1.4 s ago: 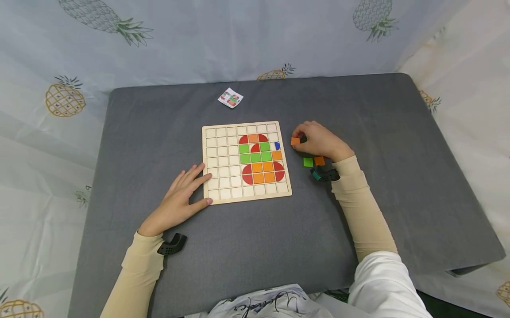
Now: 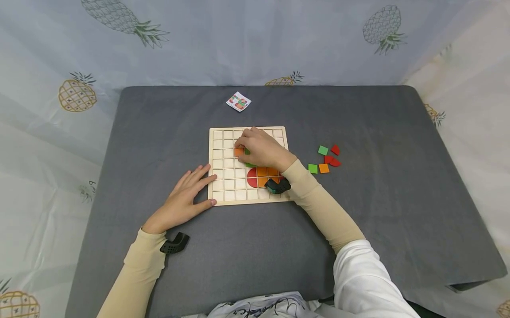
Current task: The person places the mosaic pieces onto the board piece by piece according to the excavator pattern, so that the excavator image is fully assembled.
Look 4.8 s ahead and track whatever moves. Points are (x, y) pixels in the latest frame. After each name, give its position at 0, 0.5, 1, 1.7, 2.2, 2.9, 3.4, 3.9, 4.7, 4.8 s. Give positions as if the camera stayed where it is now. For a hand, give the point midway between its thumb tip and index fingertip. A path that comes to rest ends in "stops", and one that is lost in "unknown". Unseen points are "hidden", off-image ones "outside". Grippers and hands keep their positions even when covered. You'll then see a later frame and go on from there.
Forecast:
mint green square tile: (323, 150) (323, 150) (323, 150) (323, 150) (323, 150) (303, 144) (256, 138) (230, 144) (226, 153) (227, 153)
right hand: (236, 154) (236, 153) (247, 149) (312, 141) (321, 149) (300, 146) (251, 142) (225, 148) (222, 155) (222, 155)

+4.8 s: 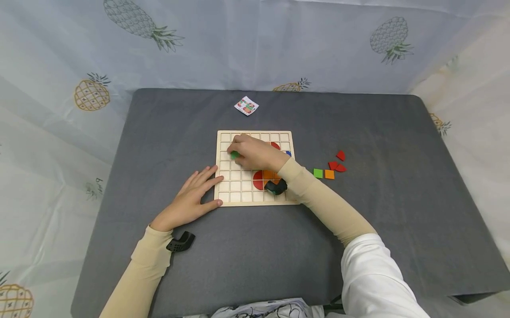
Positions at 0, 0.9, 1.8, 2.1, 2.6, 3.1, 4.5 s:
red quarter-circle tile: (341, 155) (341, 155) (338, 152) (337, 152) (307, 137) (262, 134) (226, 155)
right hand: (230, 157) (259, 145) (343, 153) (337, 154) (306, 139) (258, 138) (222, 159)

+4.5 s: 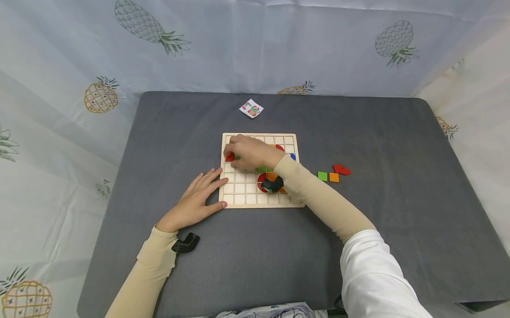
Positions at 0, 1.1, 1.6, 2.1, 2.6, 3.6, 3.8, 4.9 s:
lime green square tile: (323, 176) (323, 176) (323, 176) (323, 176) (323, 176) (293, 152) (278, 146) (232, 160)
right hand: (227, 161) (300, 150) (329, 160) (343, 165) (335, 169) (292, 155) (276, 148) (229, 162)

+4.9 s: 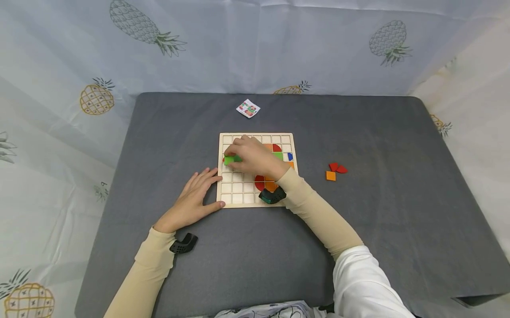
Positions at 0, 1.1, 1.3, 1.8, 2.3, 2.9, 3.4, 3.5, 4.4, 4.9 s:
orange square tile: (331, 176) (331, 176) (331, 176) (331, 176) (331, 176) (331, 176) (330, 175) (331, 175) (297, 158) (252, 157)
right hand: (226, 162) (226, 165) (232, 161) (261, 159) (303, 158) (329, 163) (332, 174) (333, 176) (296, 163) (251, 160)

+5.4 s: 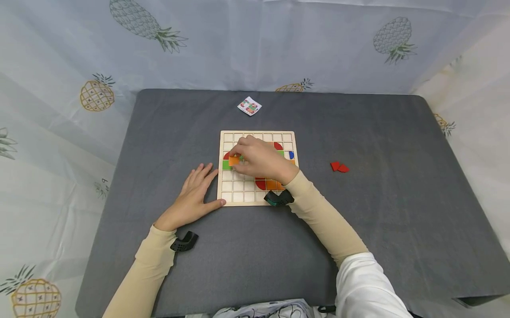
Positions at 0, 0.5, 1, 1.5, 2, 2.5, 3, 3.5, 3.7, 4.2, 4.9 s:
orange square tile: (234, 161) (227, 171) (228, 174) stops
red quarter-circle tile: (335, 165) (335, 165) (335, 165) (335, 165) (335, 165) (335, 165) (335, 165) (336, 164) (336, 165) (332, 163) (282, 163)
right hand: (231, 163) (223, 172) (223, 175) (225, 171) (259, 152) (306, 149) (335, 153) (336, 164) (335, 166) (329, 164) (277, 166)

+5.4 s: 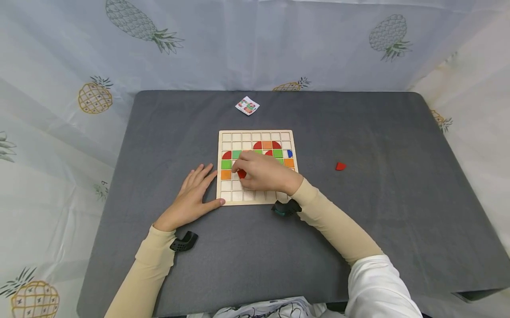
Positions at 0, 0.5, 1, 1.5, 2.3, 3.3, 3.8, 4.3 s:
red quarter-circle tile: (241, 174) (237, 183) stops
right hand: (237, 177) (230, 186) (230, 186) (230, 185) (263, 163) (339, 162) (341, 168) (335, 167)

